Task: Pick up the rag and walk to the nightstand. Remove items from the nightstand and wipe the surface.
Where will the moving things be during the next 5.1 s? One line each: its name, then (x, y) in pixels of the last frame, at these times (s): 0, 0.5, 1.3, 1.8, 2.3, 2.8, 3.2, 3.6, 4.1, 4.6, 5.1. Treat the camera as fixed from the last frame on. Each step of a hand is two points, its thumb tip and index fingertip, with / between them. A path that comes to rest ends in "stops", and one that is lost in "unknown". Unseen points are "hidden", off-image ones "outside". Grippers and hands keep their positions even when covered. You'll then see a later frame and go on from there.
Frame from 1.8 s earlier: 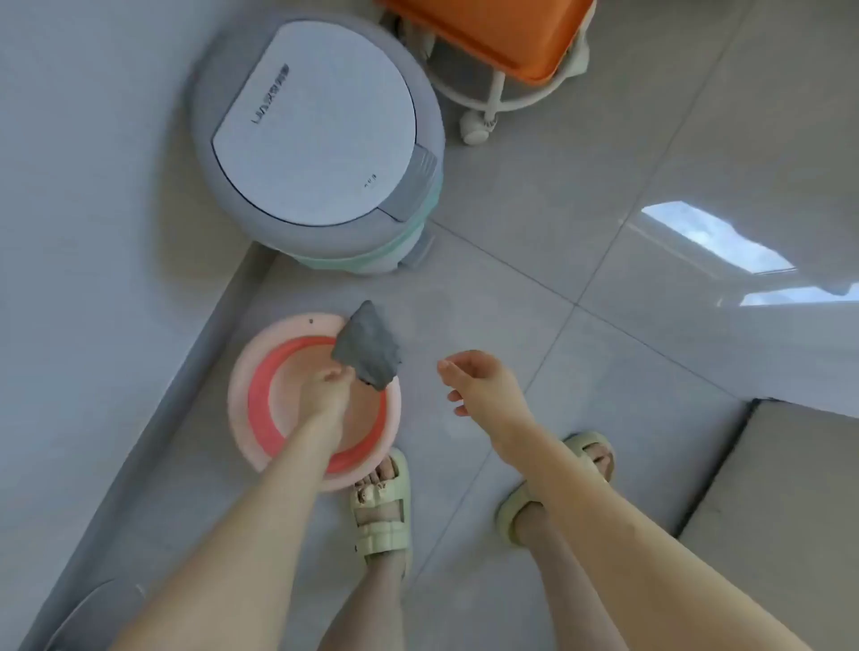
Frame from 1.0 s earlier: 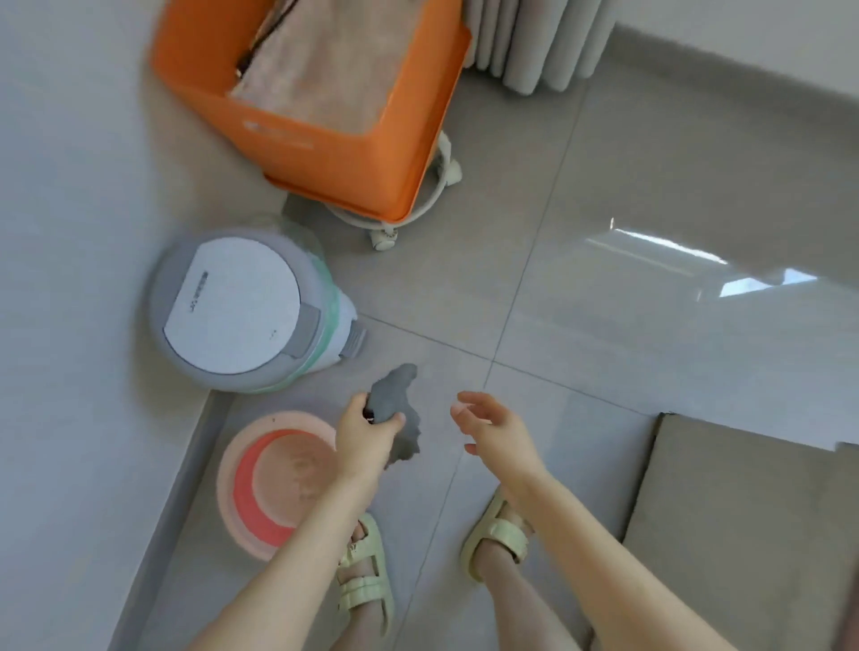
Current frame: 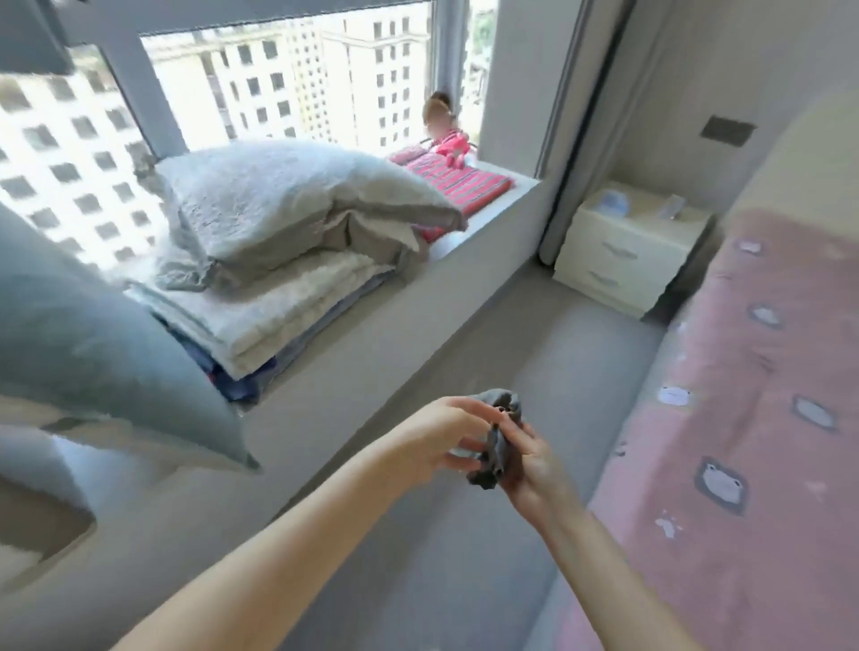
gray cleaning rag: (497, 438) (648, 227) (707, 120) (729, 140) (688, 181) (683, 176) (683, 176) (683, 176) (679, 188) (674, 204) (667, 185)
white and gray phone stand: (674, 207) (674, 207) (674, 207) (674, 207) (674, 207) (664, 208) (639, 191) (626, 194) stops
red braided bracelet: hidden hidden hidden (670, 216) (670, 216) (666, 214) (644, 196) (632, 195) stops
left hand: (480, 433)/(506, 422) (629, 227)/(637, 229) (666, 150)/(666, 152) (677, 167)/(674, 170) (664, 194)/(658, 195) (662, 204)/(664, 202) (634, 187)/(643, 180) (621, 188)/(631, 182) (650, 187)/(656, 188) (647, 199)/(653, 200) (632, 203)/(637, 204)
right hand: (497, 418)/(480, 405) (638, 239)/(638, 236) (707, 144)/(701, 160) (717, 175)/(720, 172) (683, 208)/(682, 209) (669, 217)/(668, 218) (647, 197)/(646, 203) (629, 198)/(634, 201) (667, 225)/(665, 224) (658, 243)/(652, 237) (646, 218)/(644, 214)

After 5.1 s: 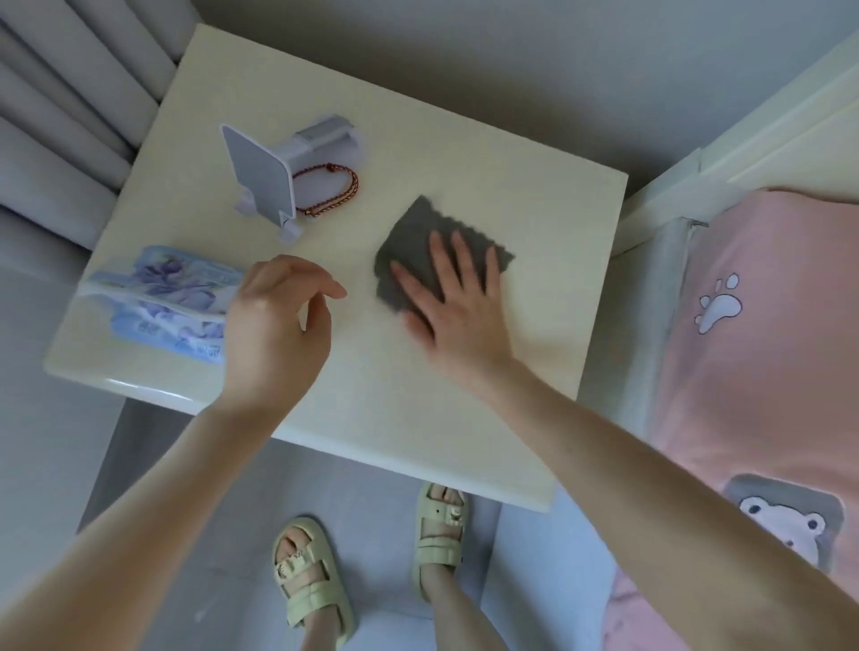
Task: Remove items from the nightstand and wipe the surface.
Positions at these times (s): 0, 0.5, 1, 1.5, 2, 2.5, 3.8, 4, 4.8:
gray cleaning rag: (435, 258) (459, 164) (542, 197) (551, 403) (457, 472) (363, 381) (155, 24) (69, 189) (33, 316)
white and gray phone stand: (285, 172) (287, 173) (394, 182) (494, 188) stops
red braided bracelet: (325, 189) (325, 189) (426, 194) (542, 196) (537, 195) hidden hidden hidden hidden
blue floral tissue pack: (172, 303) (172, 303) (172, 303) (172, 303) (172, 303) (172, 303) (180, 312) (154, 345) (26, 438)
left hand: (305, 298)/(334, 292) (301, 206)/(234, 156) (412, 190)/(353, 134) (515, 215)/(464, 147) (311, 253)/(303, 227) (213, 295)/(212, 273) (142, 256)/(165, 285) (104, 293)/(134, 319) outside/(34, 389)
right hand: (408, 302)/(403, 261) (452, 195)/(453, 162) (518, 247)/(514, 211) (518, 430)/(510, 395) (497, 392)/(457, 386) (389, 395)/(402, 354) (233, 109)/(243, 68) (232, 286)/(210, 255) (227, 374)/(209, 343)

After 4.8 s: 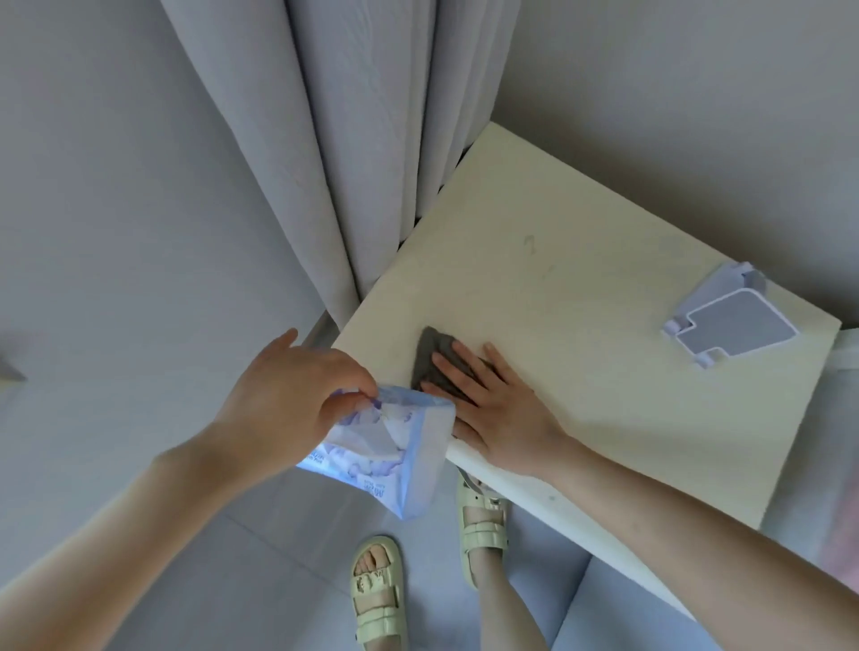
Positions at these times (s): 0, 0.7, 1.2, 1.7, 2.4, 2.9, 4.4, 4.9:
gray cleaning rag: (443, 365) (627, 412) (493, 377) (431, 330) (379, 378) (545, 528) (706, 625) outside
blue floral tissue pack: (385, 447) (552, 228) (552, 205) stops
left hand: (371, 388)/(374, 404) (518, 198)/(513, 201) (523, 206)/(514, 199) (376, 347)/(392, 347) (291, 396)/(306, 392) (459, 492)/(472, 487) (679, 647)/(673, 592) outside
right hand: (450, 412)/(432, 379) (625, 443)/(622, 402) (498, 412)/(486, 371) (423, 367)/(427, 330) (390, 414)/(380, 379) (597, 486)/(540, 506) (738, 588)/(736, 614) outside

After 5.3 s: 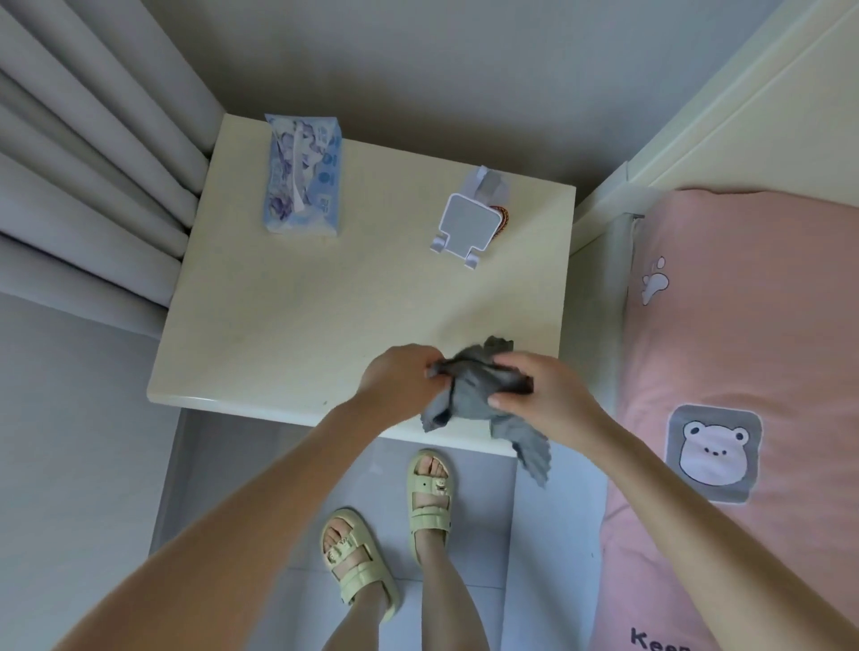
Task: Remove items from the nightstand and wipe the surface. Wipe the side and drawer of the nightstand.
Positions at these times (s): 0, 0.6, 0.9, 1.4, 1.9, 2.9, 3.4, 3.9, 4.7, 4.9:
gray cleaning rag: (483, 392) (488, 363) (326, 365) (313, 392) (505, 357) (397, 424) (195, 380) (389, 407) (408, 525) (397, 517)
left hand: (441, 370)/(440, 376) (251, 334)/(268, 324) (184, 362)/(199, 349) (187, 375)/(204, 365) (306, 318)/(321, 317) (180, 372)/(192, 360) (83, 394)/(100, 409) (170, 412)/(185, 406) (394, 550)/(402, 497) (405, 499)/(396, 495)
right hand: (490, 399)/(487, 363) (445, 380)/(448, 346) (277, 387)/(282, 349) (303, 420)/(278, 411) (503, 329)/(521, 273) (378, 439)/(411, 386) (181, 392)/(203, 352) (386, 416)/(413, 389) (412, 510)/(403, 487) (378, 534)/(409, 494)

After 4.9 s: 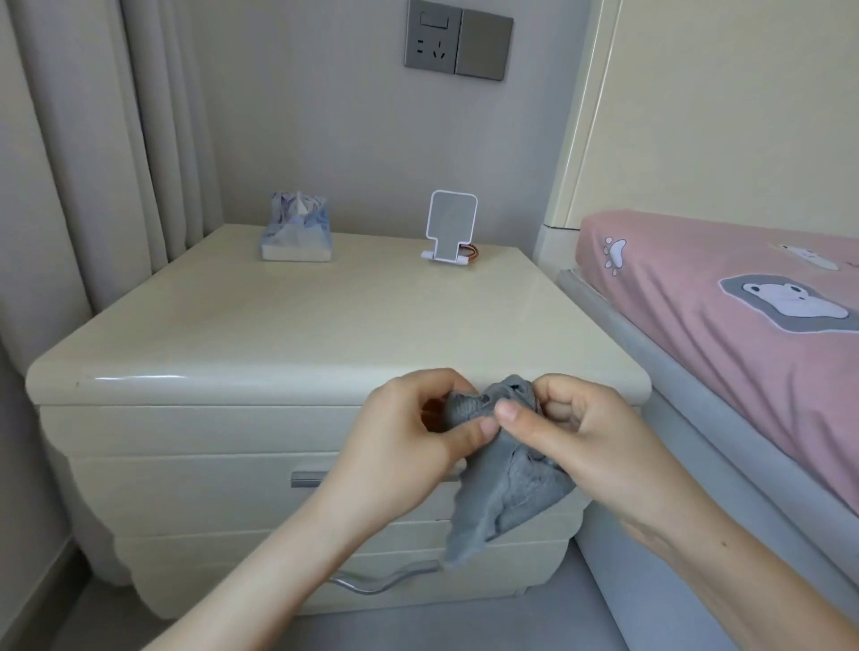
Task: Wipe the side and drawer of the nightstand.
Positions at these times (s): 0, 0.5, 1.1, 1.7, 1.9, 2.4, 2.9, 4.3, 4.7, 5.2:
gray cleaning rag: (502, 463) (532, 392) (160, 384) (183, 481) (273, 453) (207, 523) (247, 571) (542, 448) (376, 418) (583, 396)
left hand: (502, 420)/(485, 418) (295, 355)/(304, 366) outside outside outside outside outside (291, 375)/(303, 341) (419, 331)/(424, 297) (581, 330)/(577, 318)
right hand: (486, 421)/(504, 424) (536, 394)/(531, 346) (160, 400)/(165, 344) (220, 480)/(187, 459) (318, 462)/(255, 428) (239, 522)/(219, 491) (292, 567)/(254, 551) (559, 450)/(512, 419) (410, 432)/(372, 407) (570, 402)/(604, 363)

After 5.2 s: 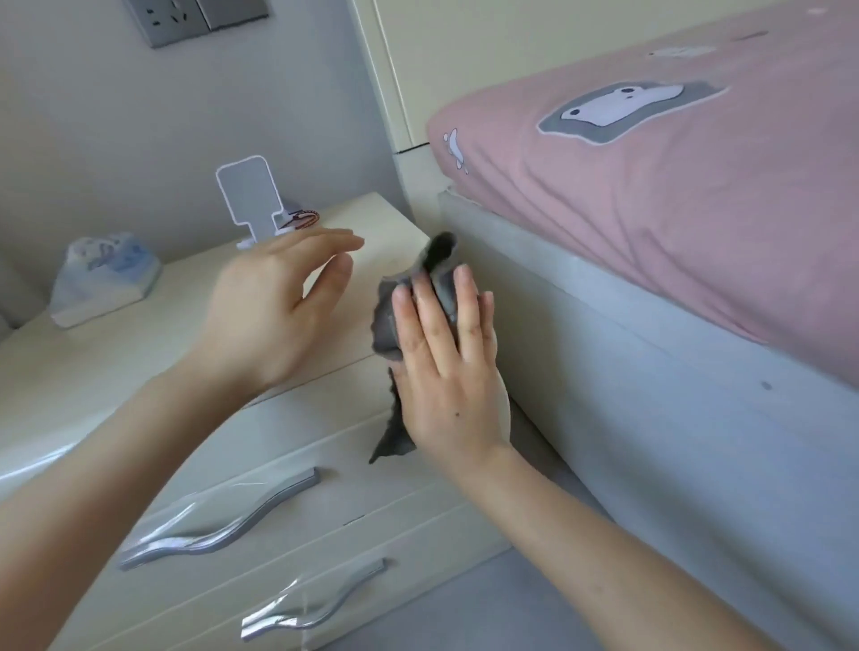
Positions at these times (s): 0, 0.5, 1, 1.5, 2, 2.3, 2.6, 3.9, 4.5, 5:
gray cleaning rag: (409, 329) (485, 366) (448, 478) (418, 545) (435, 526) (327, 551) (364, 526) outside (286, 632) (478, 516)
left hand: (345, 256)/(359, 242) (380, 267)/(386, 255) (371, 320)/(380, 299) (141, 413)/(143, 358) outside/(20, 438) (53, 588)/(64, 525) (19, 642)/(32, 579) outside outside outside
right hand: (403, 342)/(412, 280) (466, 367)/(479, 334) (464, 481)/(434, 461) (445, 534)/(422, 522) (457, 524)/(427, 513) (359, 547)/(320, 526) (380, 532)/(365, 513) (318, 637)/(279, 638) (351, 608)/(297, 626) (519, 529)/(462, 542)

